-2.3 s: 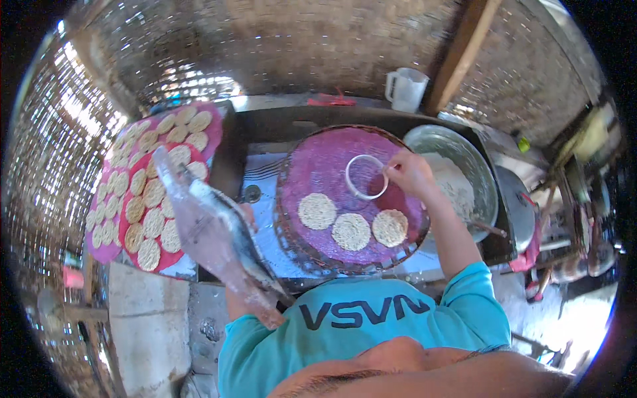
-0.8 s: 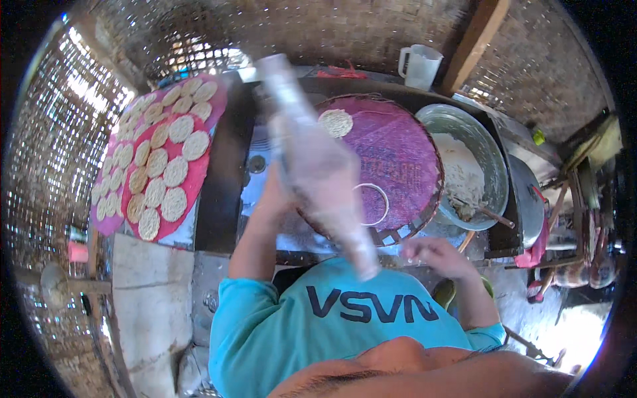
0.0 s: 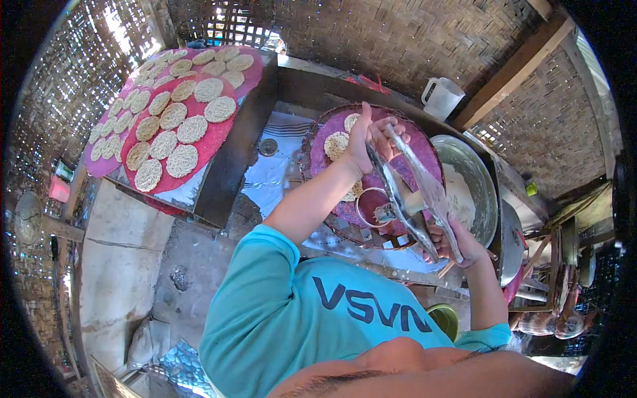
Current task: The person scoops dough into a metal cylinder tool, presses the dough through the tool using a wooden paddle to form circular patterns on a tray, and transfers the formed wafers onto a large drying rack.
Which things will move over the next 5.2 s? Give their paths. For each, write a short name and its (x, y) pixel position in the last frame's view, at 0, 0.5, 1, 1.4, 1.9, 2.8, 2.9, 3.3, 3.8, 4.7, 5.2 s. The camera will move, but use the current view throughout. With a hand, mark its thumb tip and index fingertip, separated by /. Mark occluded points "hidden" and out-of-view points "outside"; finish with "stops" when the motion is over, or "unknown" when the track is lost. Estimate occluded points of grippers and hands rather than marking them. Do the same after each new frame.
white plastic ring mold: (375, 207) (375, 207) (375, 207) (375, 207) (375, 207) (374, 207) (381, 191) (374, 171) stops
metal dough press cylinder with tapered handles: (396, 198) (385, 189) (391, 200) (387, 199) (376, 168) (301, 181) (302, 182) (307, 180) (326, 154) (383, 164) (390, 156)
wooden paddle with white plunger: (426, 191) (405, 180) (409, 198) (405, 199) (394, 163) (277, 166) (276, 166) (282, 165) (350, 156) (397, 160) (402, 153)
left hand: (363, 102)/(392, 122) (337, 88)/(364, 112) (352, 110)/(362, 140) (340, 108)/(355, 137) (393, 186)/(393, 159) (291, 150)/(305, 157) (298, 157)/(304, 159) (297, 152)/(306, 159) (353, 158)/(347, 140) (340, 79)/(368, 90) (346, 71)/(377, 85)
right hand: (451, 210)/(422, 231) (427, 202)/(409, 220) (431, 225)/(426, 243) (423, 222)/(421, 236) (421, 205)/(415, 185) (398, 208)/(402, 209) (403, 196)/(406, 198) (394, 175)/(399, 177) (392, 179)/(381, 179) (416, 177)/(406, 195) (417, 174)/(414, 183)

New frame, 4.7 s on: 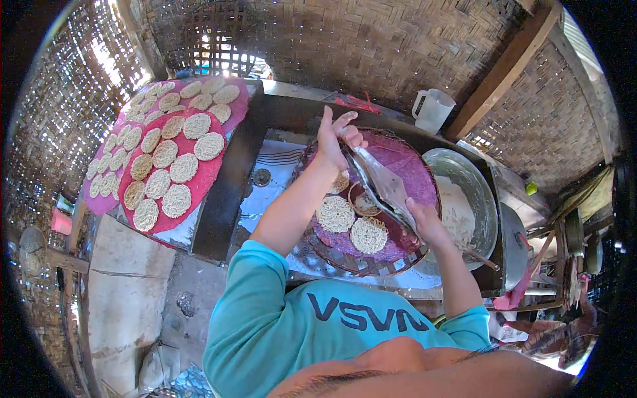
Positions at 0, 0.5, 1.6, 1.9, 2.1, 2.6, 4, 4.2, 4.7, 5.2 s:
metal dough press cylinder with tapered handles: (374, 191) (381, 182) (432, 263) (431, 230) (449, 232) (460, 196) (453, 228) (456, 227) (478, 232) (408, 228)
wooden paddle with white plunger: (388, 186) (393, 177) (460, 268) (514, 294) (532, 273) (530, 233) (476, 241) (478, 243) (491, 243) (436, 249)
wooden-handled dough spatula: (478, 257) (478, 257) (478, 257) (478, 257) (478, 257) (478, 257) (478, 257) (478, 257) (461, 254) (483, 237)
left hand: (325, 107)/(354, 116) (331, 99)/(362, 111) (440, 253)/(444, 243) (432, 243)/(439, 227) (453, 246)/(465, 220) (474, 182)/(471, 173) (459, 250)/(461, 235) (462, 248)/(465, 233) (472, 270)/(482, 223) (421, 269)/(406, 230)
right hand: (409, 200)/(401, 219) (410, 196)/(408, 204) (444, 260)/(454, 244) (531, 264)/(542, 239) (561, 269)/(574, 264) (553, 251)/(556, 253) (471, 280)/(499, 253) (469, 281)/(495, 252) (464, 253)/(464, 251) (491, 239)/(491, 238)

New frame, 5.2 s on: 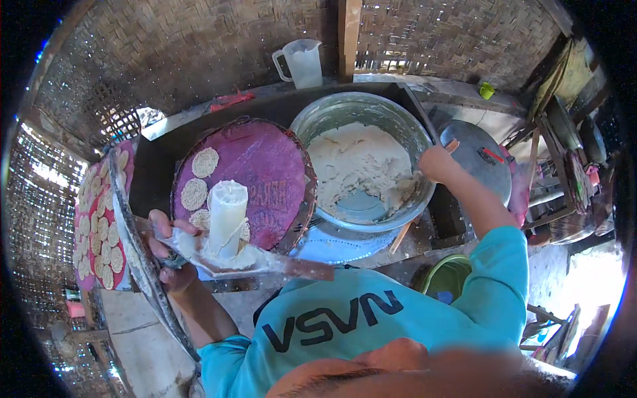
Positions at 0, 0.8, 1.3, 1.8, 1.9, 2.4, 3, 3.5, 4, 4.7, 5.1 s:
metal dough press cylinder with tapered handles: (135, 254) (183, 228) (323, 176) (318, 164) (311, 158) (329, 166) (296, 146) (326, 166) (300, 155) (292, 141) (320, 150)
wooden paddle with white plunger: (228, 249) (259, 238) (337, 208) (334, 205) (329, 198) (321, 220) (324, 193) (327, 226) (319, 206) (332, 178) (346, 184)
wooden-handled dough spatula: (420, 173) (414, 189) (399, 154) (380, 166) (413, 152) (406, 158) (383, 158) (381, 152) (408, 143) (378, 119) (348, 164)
left hand: (168, 283)/(165, 248) (235, 224)/(221, 213) (335, 176)/(331, 145) (326, 165)/(322, 145) (321, 162)/(317, 141) (331, 169)/(327, 152) (304, 121)/(321, 124) (327, 169)/(321, 155) (306, 155)/(316, 148) (312, 143)/(314, 121) (301, 130)/(320, 126)
right hand: (432, 172)/(432, 170) (429, 186)/(425, 179) (423, 169)/(412, 148) (401, 172)/(388, 167) (449, 156)/(449, 143) (383, 175)/(375, 168) (411, 164)/(416, 146) (389, 158)/(398, 144) (439, 146)/(441, 133) (401, 151)/(401, 145) (363, 179)/(369, 168)

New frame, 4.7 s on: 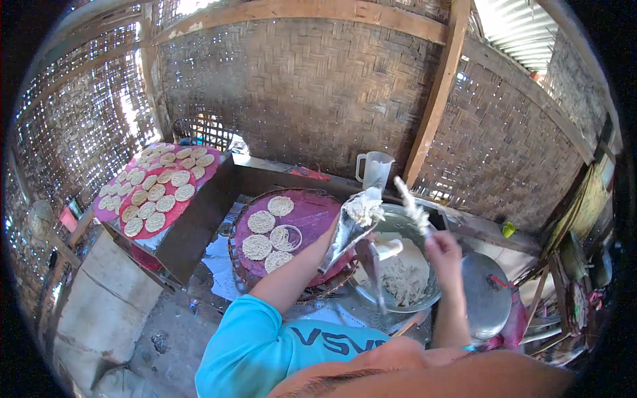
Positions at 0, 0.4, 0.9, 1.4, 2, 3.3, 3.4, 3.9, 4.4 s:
metal dough press cylinder with tapered handles: (355, 220) (371, 234) (360, 218) (359, 214) (323, 199) (275, 210) (277, 210) (288, 217) (290, 218)
wooden paddle with white plunger: (372, 256) (380, 264) (368, 271) (366, 269) (364, 241) (310, 206) (307, 201) (301, 202) (302, 211)
wooden-handled dough spatula: (420, 219) (390, 245) (400, 256) (393, 262) hidden hidden hidden hidden hidden
left hand: (369, 227)/(375, 212) (365, 215)/(377, 217) (359, 210)/(370, 210) (351, 207)/(362, 209) (358, 213)/(367, 214) (274, 217)/(288, 190) (247, 187)/(271, 154) (253, 162)/(269, 167) (258, 168)/(266, 180)
right hand: (428, 243)/(429, 240) (397, 258)/(402, 254) (406, 262)/(412, 256) (402, 272)/(409, 268) (412, 275)/(416, 256) (312, 243)/(312, 238) (335, 249)/(327, 252) (323, 217)/(320, 236) (319, 227)/(324, 240)

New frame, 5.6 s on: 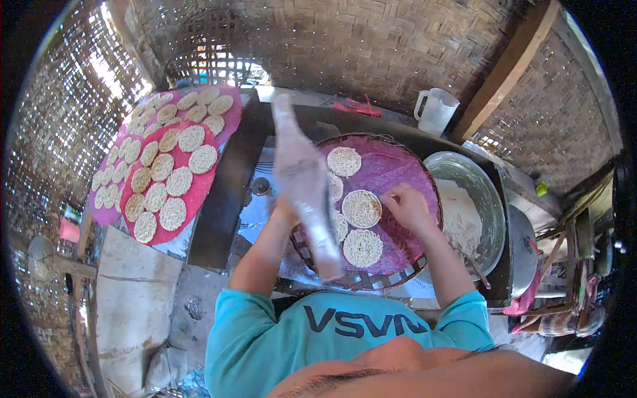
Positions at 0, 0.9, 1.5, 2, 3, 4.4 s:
white plastic ring mold: (361, 209) (376, 178) stops
metal dough press cylinder with tapered handles: (318, 199) (285, 206) (356, 165) (394, 165) (389, 172) (396, 239)
wooden paddle with white plunger: (301, 179) (259, 193) (379, 154) (406, 152) (400, 164) (534, 290)
left hand: (319, 175)/(322, 170) (285, 184)/(290, 183) (353, 166)/(353, 135) (331, 92)/(364, 90) (328, 105)/(350, 111) (406, 256)/(414, 235)
right hand: (382, 200)/(387, 197) (395, 175)/(400, 177) (401, 187)/(376, 207) (432, 167)/(422, 186) (420, 180)/(423, 195) (568, 273)/(581, 263)

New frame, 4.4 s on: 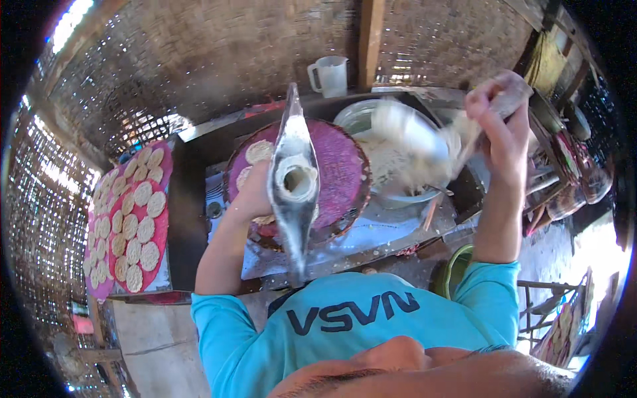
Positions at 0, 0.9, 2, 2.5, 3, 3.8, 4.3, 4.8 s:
metal dough press cylinder with tapered handles: (295, 180) (315, 220) (345, 237) (347, 232) (352, 221) (371, 187) (353, 182) (341, 176)
wooden paddle with white plunger: (448, 149) (370, 190) (379, 206) (377, 204) (381, 201) (379, 223) (367, 218) (369, 208)
wooden-handled dough spatula: hidden (439, 160) (437, 167) (426, 178) (428, 164) (488, 127) (505, 127) (495, 127)
left hand: (310, 190)/(310, 171) (339, 216)/(324, 206) (357, 222)/(345, 218) (351, 224)/(343, 214) (348, 230)/(341, 216) (374, 187)/(359, 174) (354, 184)/(338, 178) (352, 176)/(340, 161)
right hand: (474, 112)/(483, 93) (445, 163)/(442, 163) (446, 171)/(444, 170) (431, 184)/(427, 184) (434, 172)/(431, 175) (431, 141)/(421, 131) (451, 121)/(451, 112) (446, 124)/(447, 115)

